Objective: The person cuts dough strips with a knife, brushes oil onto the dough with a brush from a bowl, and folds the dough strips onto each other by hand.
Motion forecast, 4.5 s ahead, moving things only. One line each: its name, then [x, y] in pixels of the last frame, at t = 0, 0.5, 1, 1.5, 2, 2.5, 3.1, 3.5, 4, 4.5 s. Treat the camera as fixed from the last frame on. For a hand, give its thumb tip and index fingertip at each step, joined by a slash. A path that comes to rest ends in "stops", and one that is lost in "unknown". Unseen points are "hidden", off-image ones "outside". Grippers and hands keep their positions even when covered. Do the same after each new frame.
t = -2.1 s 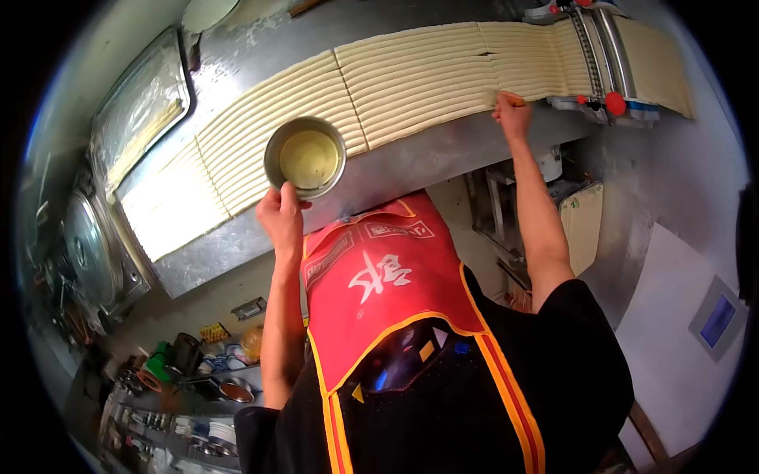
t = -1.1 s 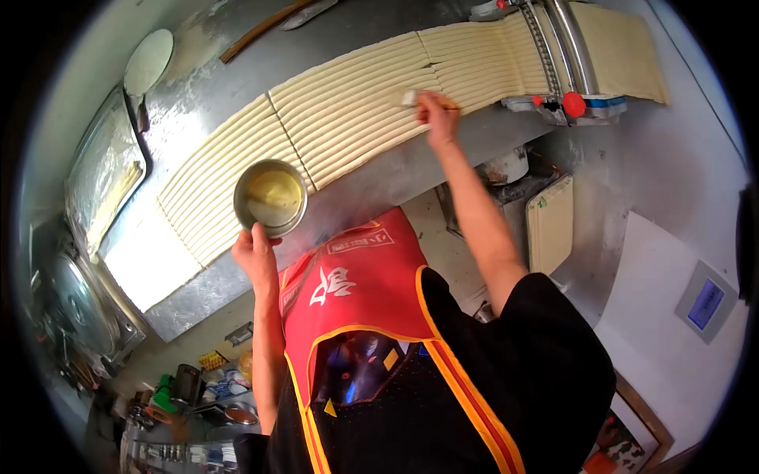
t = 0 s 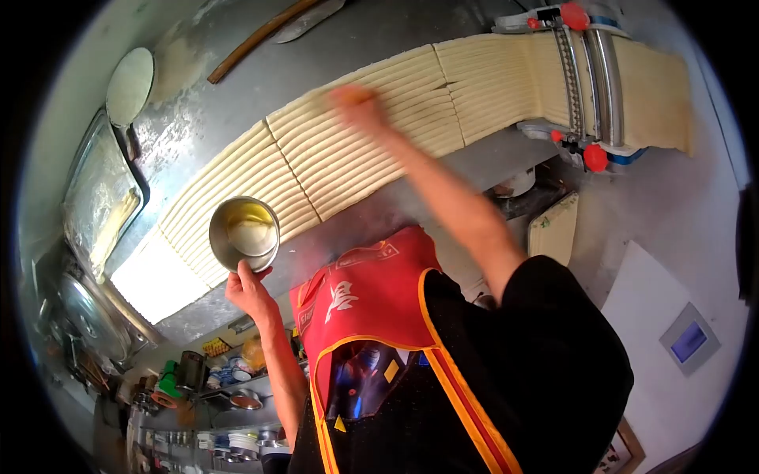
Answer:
small steel oil bowl: [244, 235] [238, 233] [247, 244] [251, 258] [248, 265] [254, 270] [257, 268] [255, 269] [258, 270] [259, 277]
wooden-handled pastry brush: [347, 96] [250, 134] [429, 44] [473, 58] [403, 85] [355, 133] [403, 130] [312, 217] [325, 222] [395, 186]
left hand: [241, 260]/[252, 258] [235, 260]/[245, 256] [245, 271]/[254, 266] [249, 282]/[258, 277] [248, 291]/[255, 284] [251, 295]/[261, 290] [252, 295]/[261, 290] [251, 293]/[259, 288] [253, 296]/[260, 289] [254, 299]/[262, 294]
right hand: [338, 95]/[334, 103] [244, 136]/[246, 139] [414, 41]/[414, 48] [475, 48]/[467, 60] [399, 86]/[394, 93] [350, 133]/[349, 139] [400, 134]/[397, 126] [312, 223]/[310, 220] [320, 236]/[318, 233] [380, 193]/[389, 196]

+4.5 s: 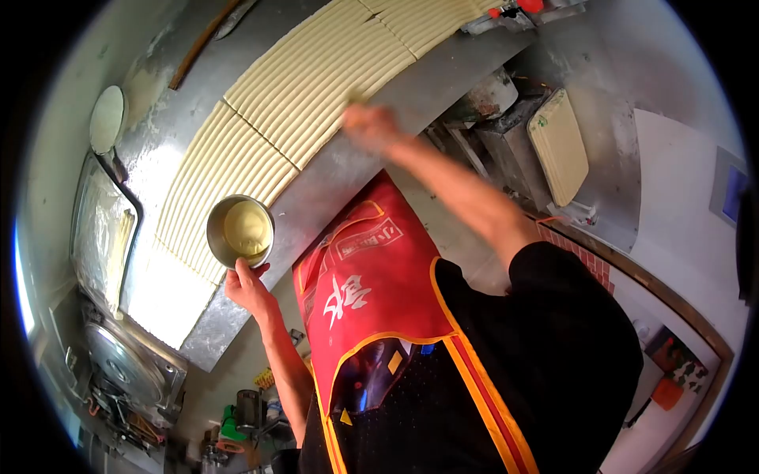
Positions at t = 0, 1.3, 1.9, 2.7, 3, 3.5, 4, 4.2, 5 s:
small steel oil bowl: [240, 232] [312, 82] [336, 52] [308, 76] [306, 82] [302, 73] [308, 81] [313, 78] [321, 90]
wooden-handled pastry brush: [357, 108] [407, 23] [365, 31] outside outside outside outside outside outside
left hand: [239, 258]/[248, 253] [303, 106]/[318, 116] [326, 73]/[336, 86] [298, 92]/[309, 98] [296, 100]/[308, 108] [293, 89]/[307, 98] [298, 96]/[309, 104] [303, 94]/[317, 104] [312, 109]/[322, 116]
right hand: [344, 119]/[355, 121] [392, 31]/[392, 33] [358, 32]/[353, 34] outside outside outside outside outside [448, 0]/[447, 5]

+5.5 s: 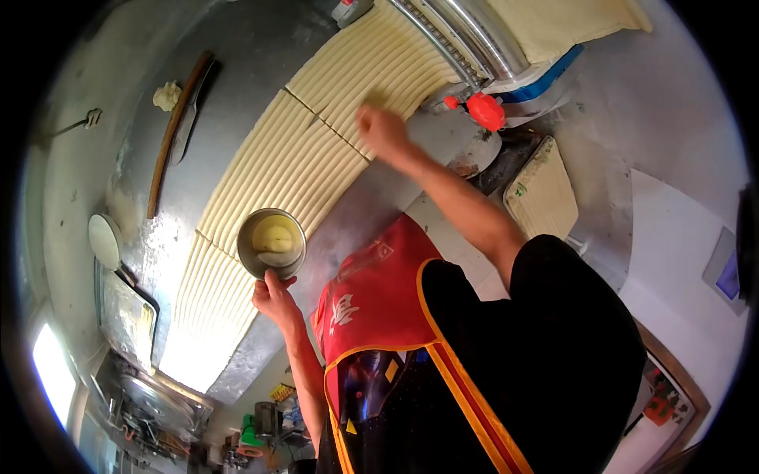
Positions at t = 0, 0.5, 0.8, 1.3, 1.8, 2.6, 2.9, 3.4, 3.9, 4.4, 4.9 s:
small steel oil bowl: [272, 244] [268, 245] [268, 244] [269, 240] [274, 238] [265, 244] [269, 263] [248, 316] [236, 339] [162, 271] [122, 178]
wooden-handled pastry brush: [372, 110] [362, 152] [382, 133] [366, 191] [351, 168] [408, 46] [422, 70] [260, 311] [245, 334] [170, 256] [137, 156]
left hand: [267, 270]/[277, 268] [263, 270]/[275, 269] [263, 269]/[274, 267] [264, 266]/[277, 269] [266, 264]/[279, 263] [259, 271]/[269, 265] [263, 288]/[275, 283] [255, 327]/[268, 326] [247, 334]/[261, 335] [254, 343]/[257, 338] [309, 370]/[312, 366]
right hand: [361, 119]/[360, 122] [360, 161]/[361, 159] [373, 141]/[375, 142] [357, 199]/[354, 194] [344, 182]/[346, 180] [401, 45]/[398, 47] [405, 75]/[405, 73] [269, 287]/[265, 284] [265, 325]/[260, 309] [184, 245]/[181, 247] [142, 161]/[141, 157]

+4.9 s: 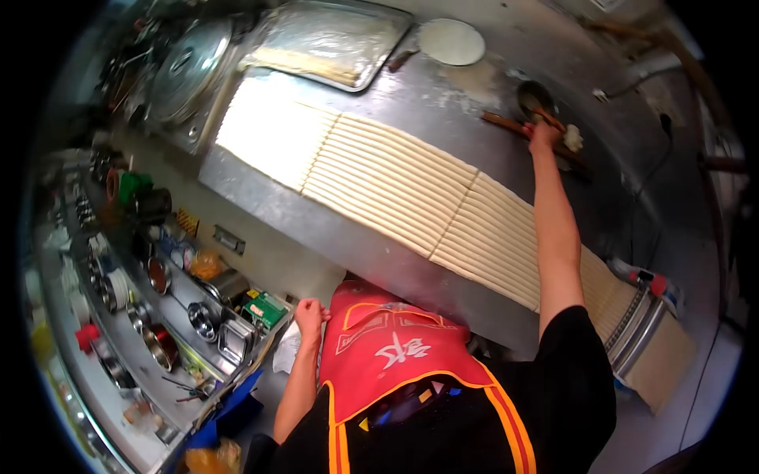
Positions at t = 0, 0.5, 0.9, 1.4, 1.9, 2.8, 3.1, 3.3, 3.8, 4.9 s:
left hand: [314, 300]/[318, 302] [255, 254]/[258, 252] [211, 180]/[208, 167] [224, 141]/[223, 136] [224, 144]/[222, 141] [234, 161]/[235, 153] [234, 165]/[236, 161] [234, 159]/[236, 155] [234, 161]/[237, 157] [240, 163]/[242, 157]
right hand: [538, 119]/[538, 116] [352, 233]/[355, 229] [281, 206]/[280, 189] [282, 199]/[286, 185] [281, 189]/[284, 184] [266, 182]/[269, 176] [258, 181]/[261, 175] [259, 176]/[260, 169] [261, 179]/[261, 168] [250, 172]/[254, 164]

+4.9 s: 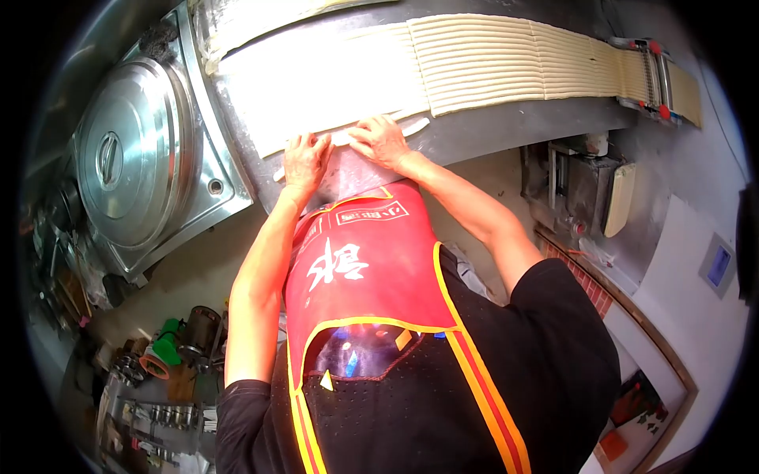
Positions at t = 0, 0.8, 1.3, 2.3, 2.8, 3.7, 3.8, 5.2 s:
left hand: [331, 147]/[328, 138] [323, 152]/[322, 141] [306, 158]/[301, 149] [282, 181]/[278, 179] [274, 178]/[271, 177] [270, 163]/[260, 149] [269, 157]/[258, 145] [309, 145]/[307, 140]
right hand: [354, 143]/[351, 132] [370, 139]/[367, 127] [409, 131]/[406, 117] [374, 138]/[369, 124] [285, 170]/[282, 162] [383, 131]/[387, 109] [384, 128]/[386, 108] [359, 133]/[355, 128]

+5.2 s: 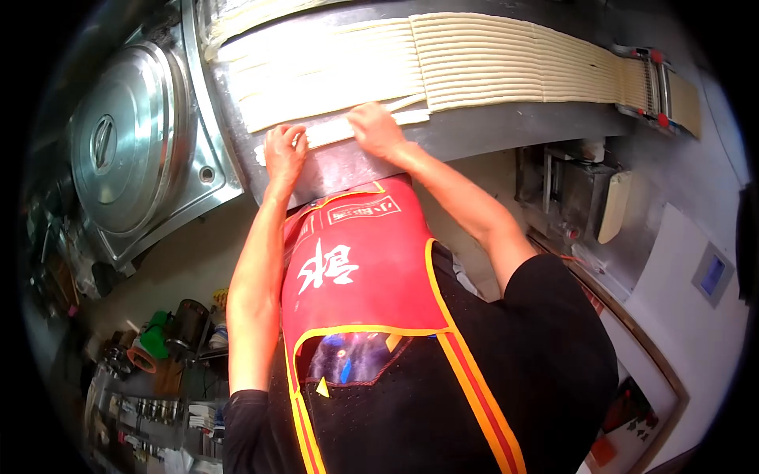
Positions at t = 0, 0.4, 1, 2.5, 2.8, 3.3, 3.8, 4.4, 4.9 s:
long dough strip: [334, 107] [334, 107] [333, 109] [307, 122] [333, 114] [331, 113] [319, 115] stops
long dough strip: hidden [332, 100] [332, 100] [332, 100] [332, 100] [332, 100] [326, 101] [319, 101] [305, 107]
left hand: [304, 135]/[302, 130] [294, 139]/[293, 133] [254, 129]/[242, 126] [295, 132]/[294, 126] [276, 138]/[276, 132] [267, 143]/[267, 136] [255, 122]/[243, 124] [253, 130]/[252, 126] [256, 131]/[261, 120]
right hand: [355, 125]/[351, 121] [407, 110]/[404, 106] [406, 103]/[407, 91] [322, 125]/[321, 119] [367, 121]/[364, 114] [392, 109]/[390, 104] [399, 97]/[403, 88] [365, 101]/[364, 97] [329, 110]/[326, 105]

